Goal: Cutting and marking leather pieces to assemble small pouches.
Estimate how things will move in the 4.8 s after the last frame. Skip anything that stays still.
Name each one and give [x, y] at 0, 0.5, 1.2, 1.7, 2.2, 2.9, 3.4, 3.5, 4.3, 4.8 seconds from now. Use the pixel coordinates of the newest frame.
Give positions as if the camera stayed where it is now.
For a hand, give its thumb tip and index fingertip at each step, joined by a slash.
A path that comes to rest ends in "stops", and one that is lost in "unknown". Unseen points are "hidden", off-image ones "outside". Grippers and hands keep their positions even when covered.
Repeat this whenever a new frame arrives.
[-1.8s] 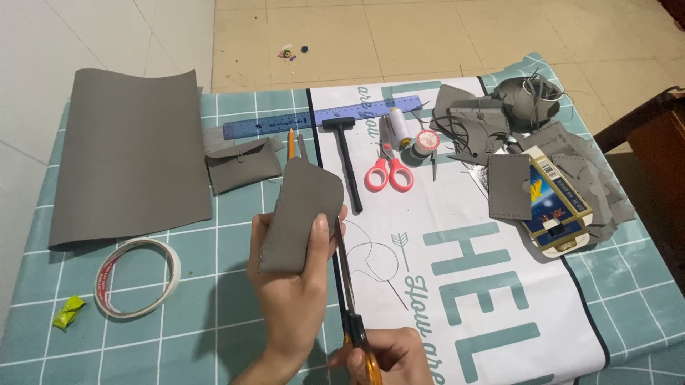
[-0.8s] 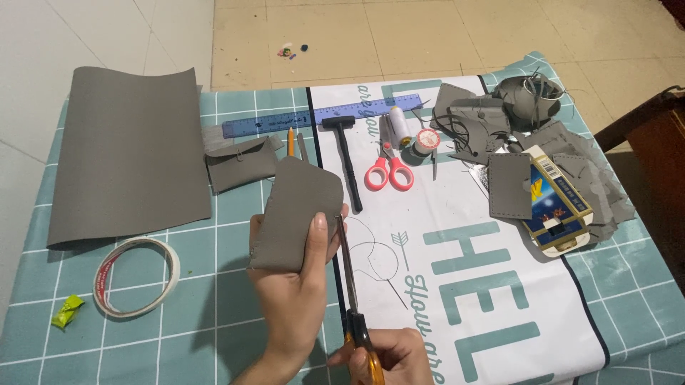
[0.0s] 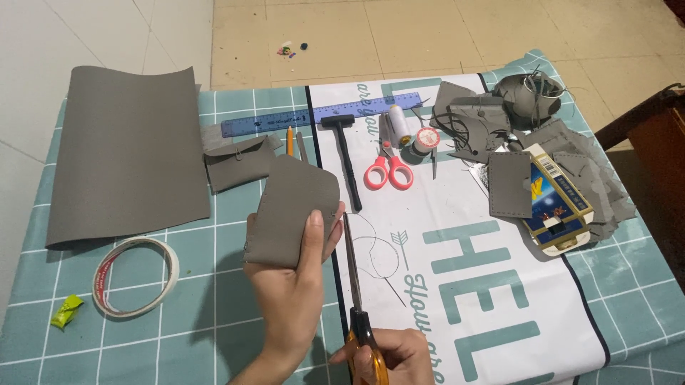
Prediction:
gray leather pouch with rounded flap: [292, 212] [294, 213] [297, 212] [296, 214] [296, 213] [288, 207] [286, 199] [295, 201] [311, 212] [319, 217]
large scissors with orange and black handles: [359, 314] [353, 315] [356, 314] [355, 315] [355, 314] [366, 308] [428, 302] [414, 300] [395, 253] [393, 255]
left hand: [316, 216]/[301, 195] [318, 217]/[304, 202] [320, 216]/[307, 196] [320, 218]/[306, 192] [320, 216]/[309, 195] [311, 211]/[299, 187] [310, 205]/[315, 191] [312, 209]/[316, 194] [327, 218]/[335, 206] [333, 226]/[339, 214]
right hand: [355, 343]/[335, 360] [343, 342]/[330, 360] [354, 342]/[331, 362] [351, 341]/[332, 359] [347, 340]/[333, 361] [400, 325]/[357, 376] [403, 327]/[398, 345] [391, 356]/[396, 302] [385, 281]/[430, 265] [385, 285]/[428, 269]

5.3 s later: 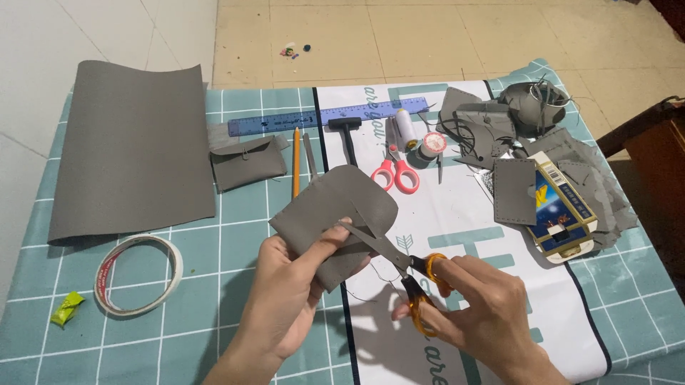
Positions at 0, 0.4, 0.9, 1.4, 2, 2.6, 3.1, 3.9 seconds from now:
gray leather pouch with rounded flap: [334, 222] [329, 217] [335, 231] [341, 242] [346, 244] [351, 260] [331, 228] [324, 219]
large scissors with orange and black handles: [402, 262] [455, 242] [444, 232] [450, 228] [450, 228] [450, 228] [448, 230] [467, 319]
left hand: [344, 229]/[350, 216] [361, 246]/[345, 206] [377, 264]/[352, 254] [385, 278]/[352, 271] [390, 276]/[355, 276] [387, 274]/[347, 305] [375, 258]/[357, 240] [357, 238]/[342, 206]
right hand: [399, 299]/[436, 287] [440, 281]/[436, 271] [475, 248]/[475, 237] [408, 261]/[417, 257] [409, 259]/[418, 264] [410, 250]/[419, 257] [467, 258]/[472, 231] [465, 314]/[465, 295]

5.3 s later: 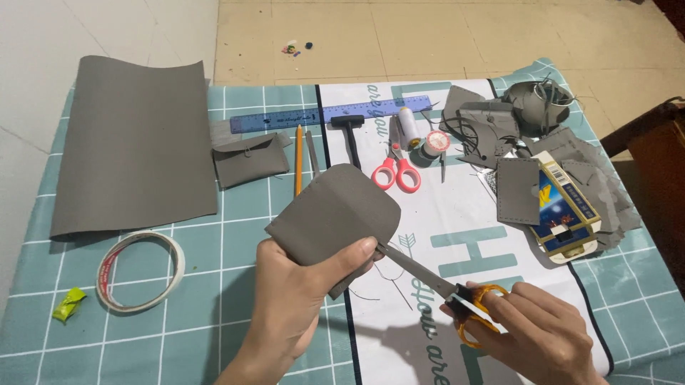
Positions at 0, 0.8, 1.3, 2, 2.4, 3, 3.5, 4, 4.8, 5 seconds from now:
gray leather pouch with rounded flap: [333, 221] [313, 208] [314, 206] [311, 202] [307, 197] [353, 234] [359, 187] [354, 179] [363, 174] [363, 177]
large scissors with orange and black handles: [451, 293] [432, 271] [430, 271] [455, 265] [461, 244] [483, 251] stops
left hand: [372, 245]/[353, 218] [346, 233]/[332, 202] [348, 231]/[330, 205] [349, 230]/[330, 195] [353, 227]/[324, 199] [325, 226]/[339, 209] [359, 211]/[359, 192] [329, 194]/[356, 188] [367, 235]/[351, 180] [350, 213]/[351, 194]
right hand: [453, 311]/[482, 302] [440, 289]/[475, 286] [443, 287]/[465, 283] [445, 293]/[487, 301] [475, 271]/[491, 279] [369, 256]/[352, 230] [384, 200]/[387, 169] [393, 200]/[385, 184] [401, 190]/[393, 181] [395, 197]/[405, 198]

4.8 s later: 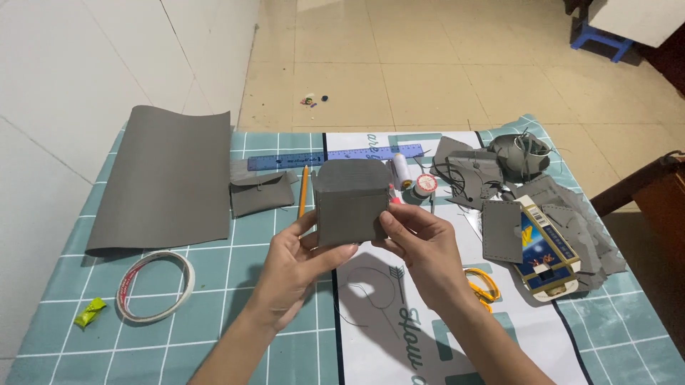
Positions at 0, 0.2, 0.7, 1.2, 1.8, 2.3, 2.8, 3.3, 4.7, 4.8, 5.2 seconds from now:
gray leather pouch with rounded flap: [352, 203] [352, 205] [356, 233] [357, 229] [356, 237] [361, 242] [359, 239] [363, 242] [360, 243] [360, 245] [354, 246]
left hand: [351, 252]/[343, 208] [339, 235]/[342, 220] [331, 232]/[305, 229] [354, 245]/[328, 231] [341, 260]/[335, 262] [349, 244]/[331, 226] [359, 254]/[334, 220] [348, 246]/[316, 245] [345, 242]/[342, 220] [344, 241]/[341, 221] [321, 225]/[340, 216]
right hand: [385, 218]/[380, 211] [380, 223]/[388, 225] [378, 231]/[366, 233] [359, 255]/[362, 233] [357, 253]/[354, 234] [370, 244]/[356, 233] [367, 256]/[364, 256] [377, 244]/[369, 236] [379, 238]/[368, 223] [377, 241]/[368, 227] [387, 238]/[363, 235]

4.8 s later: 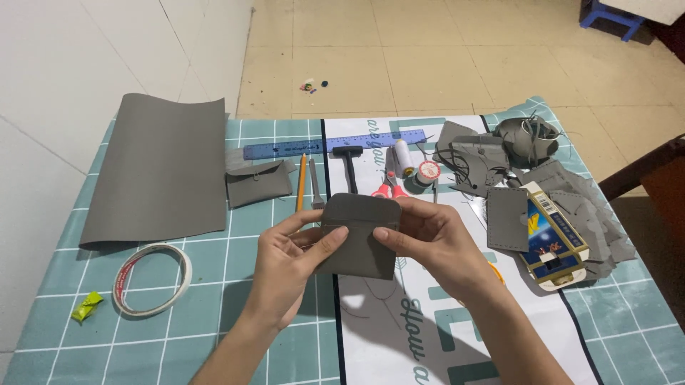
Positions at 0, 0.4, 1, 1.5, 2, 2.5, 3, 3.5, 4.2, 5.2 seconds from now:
gray leather pouch with rounded flap: [360, 236] [354, 238] [351, 240] [351, 239] [342, 233] [346, 235] [347, 232] [346, 235] [345, 240] [352, 251]
left hand: [343, 232]/[340, 212] [318, 216]/[338, 207] [340, 232]/[340, 212] [353, 238]/[359, 226] [338, 226]/[350, 225] [341, 225]/[354, 223] [333, 216]/[349, 225] [345, 229]/[349, 220] [348, 233]/[349, 225] [343, 236]/[348, 226]
right hand: [378, 232]/[368, 217] [388, 229]/[363, 226] [380, 218]/[368, 207] [373, 228]/[370, 218] [376, 220]/[370, 201] [368, 234]/[366, 207] [371, 223]/[367, 193] [369, 227]/[372, 212] [374, 222]/[369, 215] [373, 225]/[371, 224]

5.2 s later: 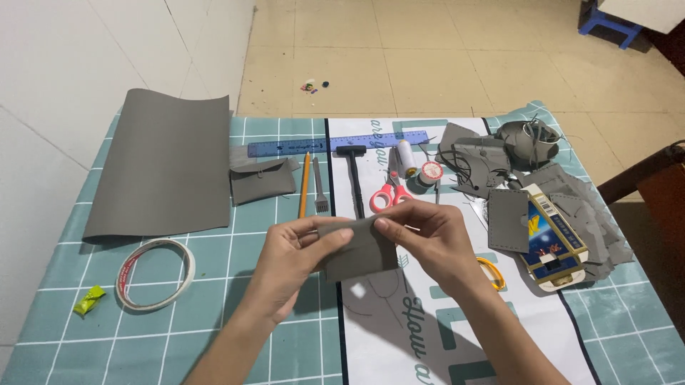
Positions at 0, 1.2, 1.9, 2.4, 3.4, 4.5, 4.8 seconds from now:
gray leather pouch with rounded flap: [358, 249] [362, 252] [368, 263] [343, 212] [338, 205] [299, 223] [284, 197]
large scissors with orange and black handles: [456, 264] [456, 264] [456, 264] [456, 264] [443, 260] [406, 206] [352, 231]
left hand: [349, 234]/[353, 224] [356, 241]/[358, 227] [361, 252]/[359, 268] [332, 215]/[333, 218] [338, 223]/[301, 169] [328, 232]/[314, 207] [312, 208]/[302, 183]
right hand: [378, 224]/[376, 223] [376, 232]/[375, 209] [370, 246]/[363, 203] [410, 207]/[406, 190] [408, 295]/[406, 284] [357, 231]/[361, 235] [367, 259]/[322, 267]

